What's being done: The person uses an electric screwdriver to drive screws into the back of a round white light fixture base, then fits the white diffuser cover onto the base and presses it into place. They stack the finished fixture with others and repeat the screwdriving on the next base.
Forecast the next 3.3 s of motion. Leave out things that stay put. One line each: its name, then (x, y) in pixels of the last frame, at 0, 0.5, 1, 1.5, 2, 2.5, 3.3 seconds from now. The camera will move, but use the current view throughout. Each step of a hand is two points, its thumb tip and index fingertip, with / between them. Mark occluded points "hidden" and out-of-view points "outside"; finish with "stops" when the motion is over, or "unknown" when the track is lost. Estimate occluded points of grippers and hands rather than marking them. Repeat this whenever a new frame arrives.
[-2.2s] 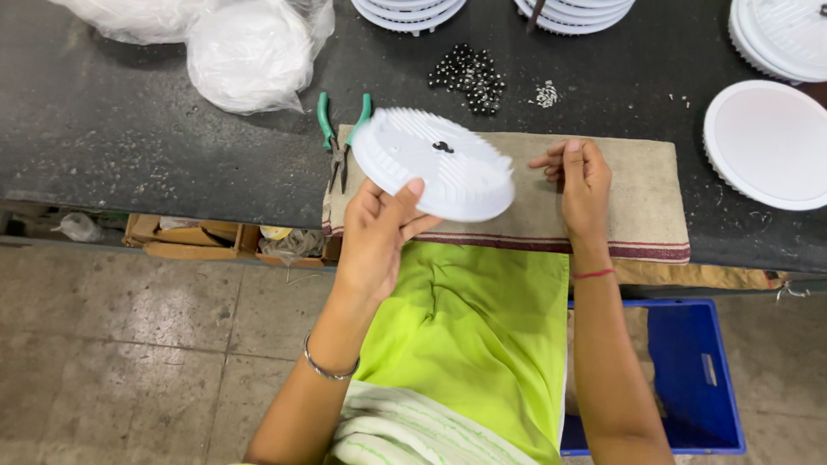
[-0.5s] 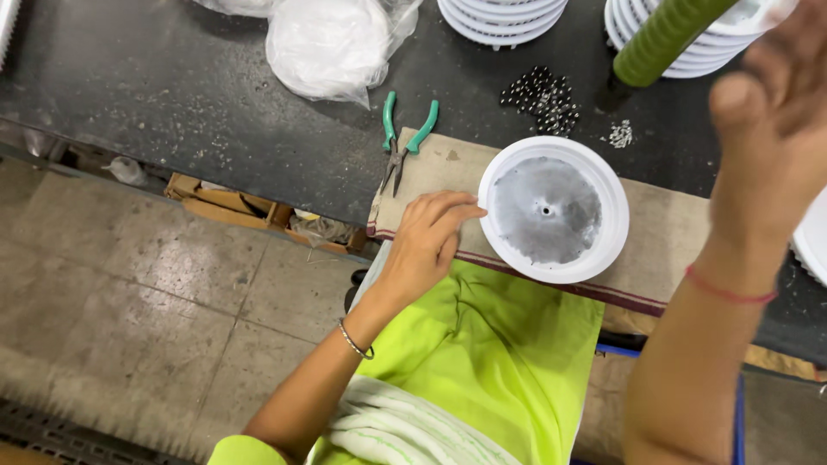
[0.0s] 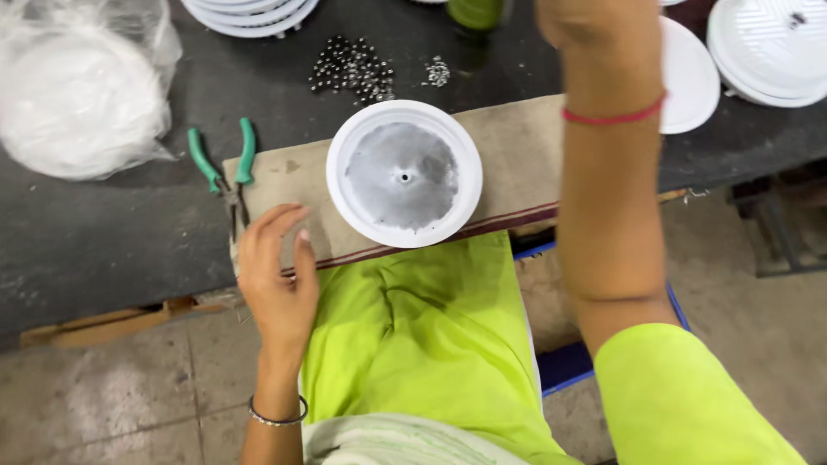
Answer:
green electric screwdriver: (476, 15) (619, 49) (670, 13) (647, 15) (640, 7) (645, 8) (673, 4)
left hand: (303, 234)/(303, 211) (491, 106)/(501, 92) (557, 92)/(555, 90) (539, 111)/(574, 81) (552, 102)/(569, 78) (541, 111)/(561, 77) (531, 63)/(554, 3)

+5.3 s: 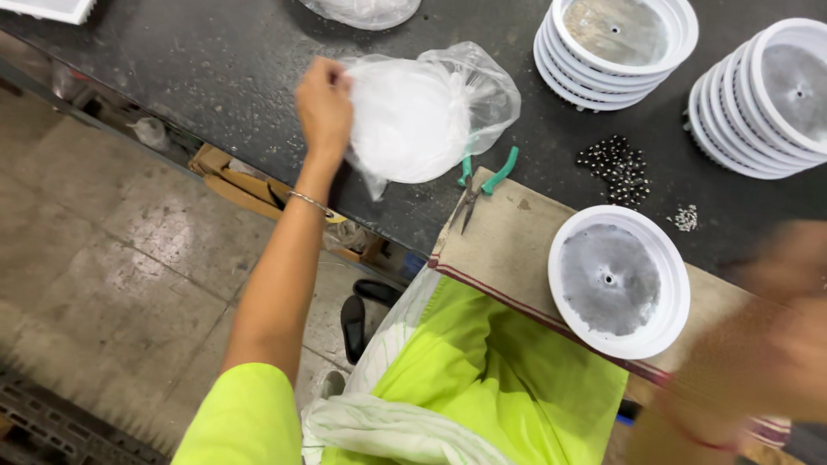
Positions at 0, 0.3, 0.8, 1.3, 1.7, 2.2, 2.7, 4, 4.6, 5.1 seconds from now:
white round diffuser cover: (408, 119) (408, 119) (408, 119) (394, 119) (407, 101) (412, 98) (321, 140) (573, 295) (582, 304) (577, 303)
clear plastic bag of diffuser covers: (421, 116) (406, 112) (392, 108) (395, 104) (402, 90) (418, 94) (407, 93) (355, 88) stops
left hand: (347, 81)/(339, 74) (315, 98)/(326, 95) (325, 91)/(310, 65) (315, 95)/(300, 57) (317, 103)/(317, 73) (366, 115)/(355, 76) (366, 121)/(352, 89) (532, 305)/(549, 272) (493, 406)/(500, 391) outside

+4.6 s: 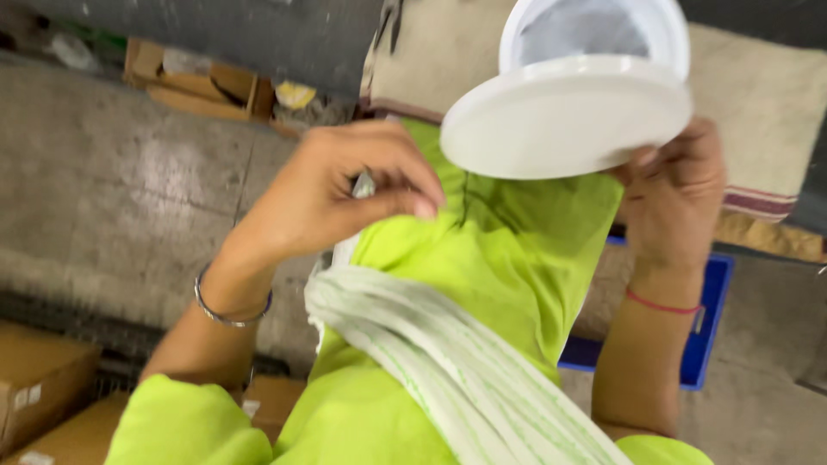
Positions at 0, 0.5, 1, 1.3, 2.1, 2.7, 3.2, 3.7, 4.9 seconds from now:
round white light fixture base: (594, 32) (594, 32) (594, 32) (594, 32) (594, 32) (594, 32) (594, 32) (594, 32) (573, 85)
white round diffuser cover: (566, 119) (558, 120) (583, 148) (534, 202) (512, 152) (589, 68) (586, 65) (587, 65) (573, 83)
left hand: (424, 219)/(428, 201) (362, 371)/(383, 358) (481, 170)/(487, 108) (441, 178)/(454, 157) (438, 141)/(435, 101) (532, 30)/outside (534, 31)/outside (530, 35)/outside (572, 30)/outside
right hand: (641, 148)/(652, 140) (641, 151)/(653, 134) (649, 185)/(661, 161) (603, 235)/(617, 222) (575, 198)/(596, 164) (670, 95)/(685, 71) (659, 94)/(679, 68) (654, 103)/(676, 74) (621, 137)/(656, 103)

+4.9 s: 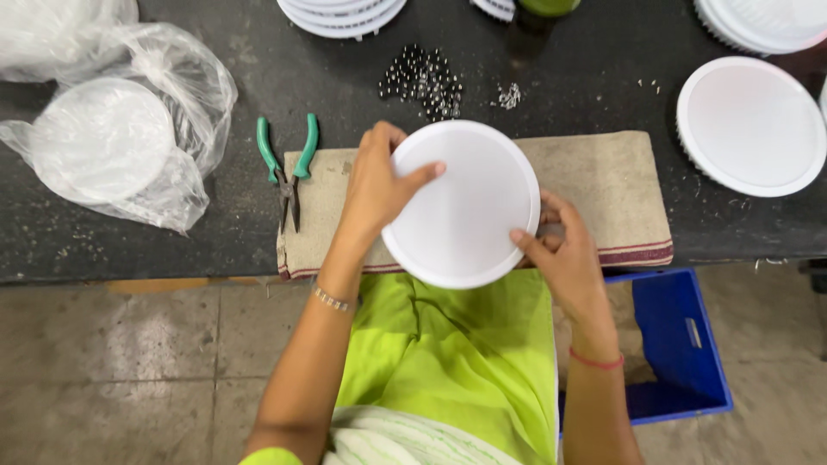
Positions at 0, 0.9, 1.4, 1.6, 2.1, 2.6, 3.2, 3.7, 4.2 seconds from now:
round white light fixture base: (460, 205) (411, 274) (407, 278) stops
left hand: (440, 170)/(403, 147) (395, 306)/(413, 285) (405, 312)/(407, 297) (405, 316)/(404, 298) (410, 317)/(406, 299) (395, 310)/(404, 300) (398, 315)/(409, 293) (391, 308)/(405, 294) (384, 308)/(404, 294)
right hand: (514, 235)/(533, 198) (452, 295)/(437, 276) (454, 298)/(427, 283) (450, 299)/(427, 284) (452, 303)/(431, 285) (451, 299)/(429, 284) (451, 299)/(428, 284) (449, 302)/(427, 285) (448, 305)/(427, 285)

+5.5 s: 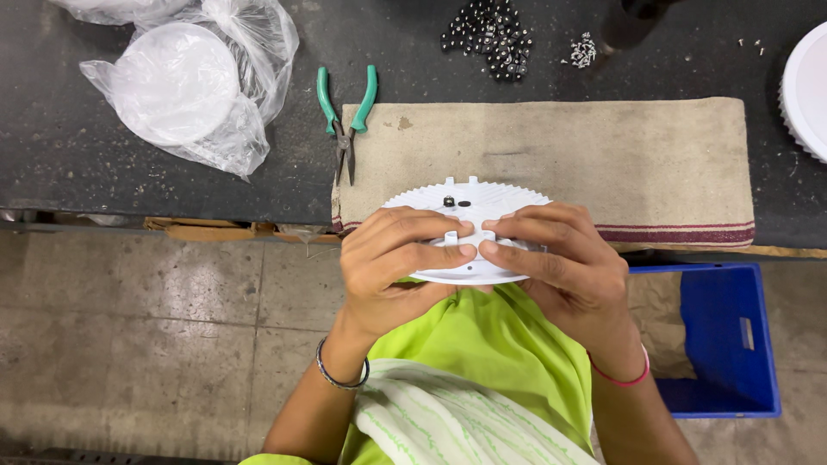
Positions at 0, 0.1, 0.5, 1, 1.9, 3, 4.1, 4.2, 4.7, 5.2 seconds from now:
left hand: (463, 272)/(465, 250) (469, 274)/(466, 251) (480, 288)/(463, 261) (482, 299)/(458, 266) (453, 284)/(461, 264) (416, 270)/(461, 252) (457, 280)/(461, 257) (455, 282)/(461, 256) stops

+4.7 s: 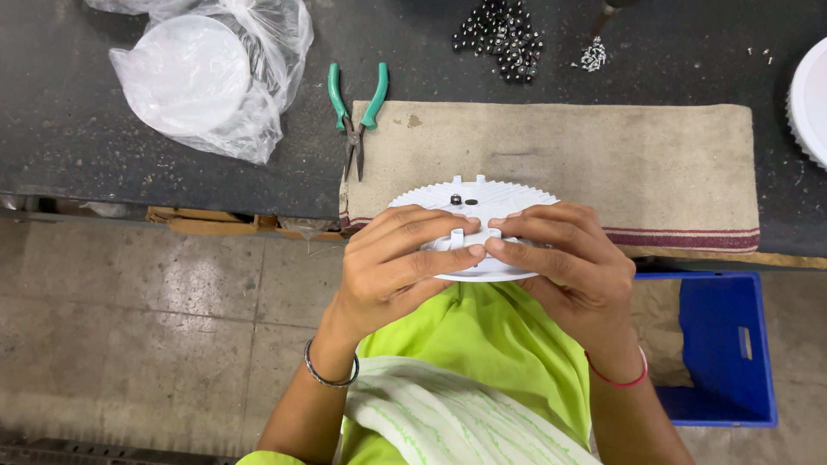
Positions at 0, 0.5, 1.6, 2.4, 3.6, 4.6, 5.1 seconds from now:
round white light fixture base: (476, 232) (475, 233) (486, 216) stops
left hand: (459, 277)/(473, 250) (459, 275)/(473, 249) (455, 244)/(466, 225) (462, 252)/(476, 236) (463, 252)/(468, 236) (464, 255)/(470, 234) (454, 255)/(468, 232)
right hand: (509, 268)/(496, 241) (511, 269)/(497, 242) (506, 201)/(540, 185) stops

